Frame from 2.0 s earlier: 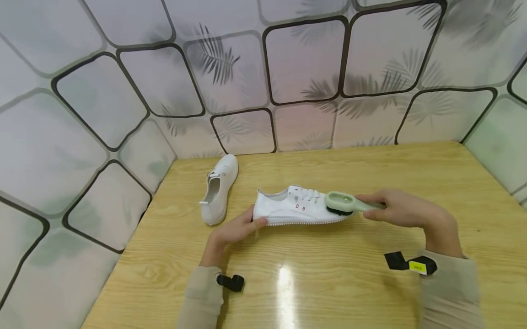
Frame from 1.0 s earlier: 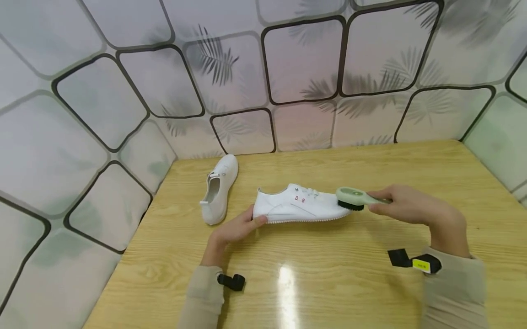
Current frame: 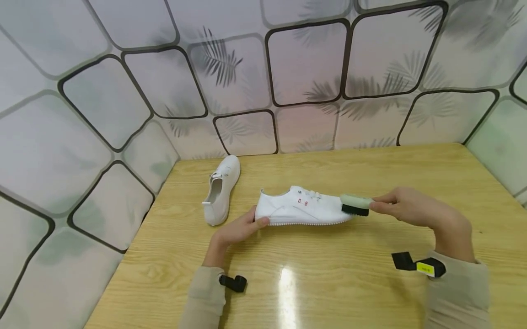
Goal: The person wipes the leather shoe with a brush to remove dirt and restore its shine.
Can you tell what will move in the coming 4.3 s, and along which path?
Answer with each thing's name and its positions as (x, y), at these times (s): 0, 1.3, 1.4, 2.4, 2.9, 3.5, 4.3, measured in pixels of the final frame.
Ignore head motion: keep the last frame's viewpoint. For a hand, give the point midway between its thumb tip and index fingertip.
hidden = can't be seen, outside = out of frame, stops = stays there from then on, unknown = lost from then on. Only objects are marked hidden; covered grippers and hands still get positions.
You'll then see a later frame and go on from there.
white leather shoe: (302, 208) (302, 208) (302, 207) (306, 209) (306, 208) (301, 197) (297, 203)
pale green shoe brush: (372, 206) (360, 199) (361, 198) (371, 196) (363, 193) (366, 182) (333, 190)
left hand: (268, 210) (268, 210) (268, 209) (267, 210) (267, 208) (265, 205) (263, 198)
right hand: (365, 203) (357, 200) (357, 198) (366, 198) (358, 191) (357, 176) (328, 186)

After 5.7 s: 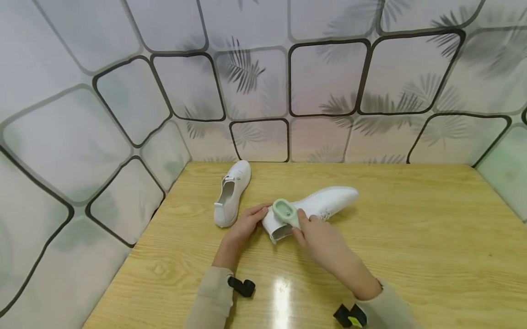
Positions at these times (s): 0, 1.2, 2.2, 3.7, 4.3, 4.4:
white leather shoe: (311, 206) (312, 205) (304, 214) (306, 212) stops
pale green shoe brush: (296, 222) (302, 218) (325, 208) (358, 202) (362, 201) (354, 200)
right hand: (294, 222) (305, 214) (322, 207) (352, 201) (357, 198) (351, 197)

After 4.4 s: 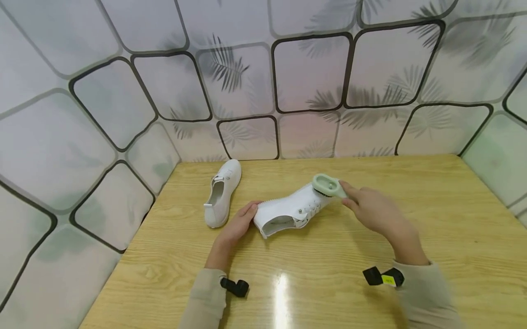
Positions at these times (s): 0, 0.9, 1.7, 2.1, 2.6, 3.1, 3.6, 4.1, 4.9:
white leather shoe: (297, 207) (297, 202) (295, 201) (294, 201) (295, 207) (304, 205) (300, 203) (302, 191) (295, 202)
pale green shoe brush: (343, 194) (358, 188) (338, 192) (336, 190) (327, 195) (291, 219) (282, 224) (297, 205) (338, 189)
right hand: (340, 192) (353, 183) (340, 188) (335, 187) (324, 193) (290, 217) (282, 219) (295, 204) (339, 184)

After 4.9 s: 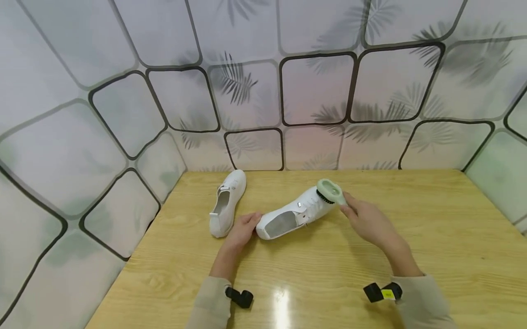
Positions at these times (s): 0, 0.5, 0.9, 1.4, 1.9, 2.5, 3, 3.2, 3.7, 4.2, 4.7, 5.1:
pale green shoe brush: (343, 201) (348, 202) (348, 210) (354, 212) (358, 212) (359, 213) (358, 214) (353, 207) (355, 209) (356, 207) (361, 216) (356, 210)
left hand: (263, 214) (262, 217) (263, 220) (264, 220) (260, 210) (274, 228) (275, 228) (275, 230) (274, 229) (273, 225) stops
right hand: (344, 196) (347, 200) (347, 208) (349, 217) (352, 217) (351, 218) (353, 221) (349, 211) (348, 211) (350, 213) (353, 222) (349, 216)

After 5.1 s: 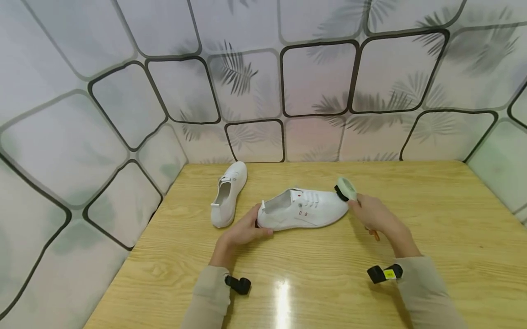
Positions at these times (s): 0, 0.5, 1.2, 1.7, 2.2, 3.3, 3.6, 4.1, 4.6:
pale green shoe brush: (356, 200) (366, 207) (367, 207) (368, 210) (368, 205) (378, 209) (378, 214) (378, 223) (380, 224)
right hand: (349, 206) (361, 215) (360, 216) (361, 217) (365, 214) (375, 222) (375, 227) (375, 235) (373, 224)

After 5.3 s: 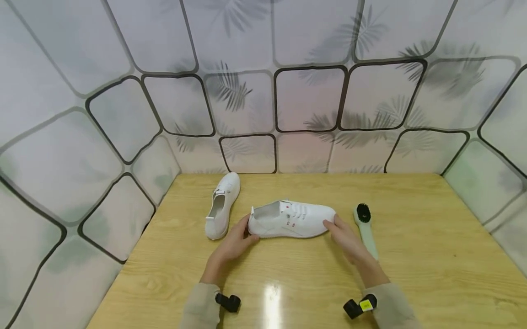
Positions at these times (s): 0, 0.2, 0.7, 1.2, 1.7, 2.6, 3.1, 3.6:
white leather shoe: (291, 220) (291, 220) (288, 221) (284, 221) (281, 222) (265, 218) (257, 216) hidden
left hand: (257, 225) (256, 222) (251, 223) (249, 232) (248, 240) (245, 246) (240, 248) unknown
right hand: (330, 218) (329, 218) (323, 219) (319, 213) (310, 216) (276, 222) (267, 222) unknown

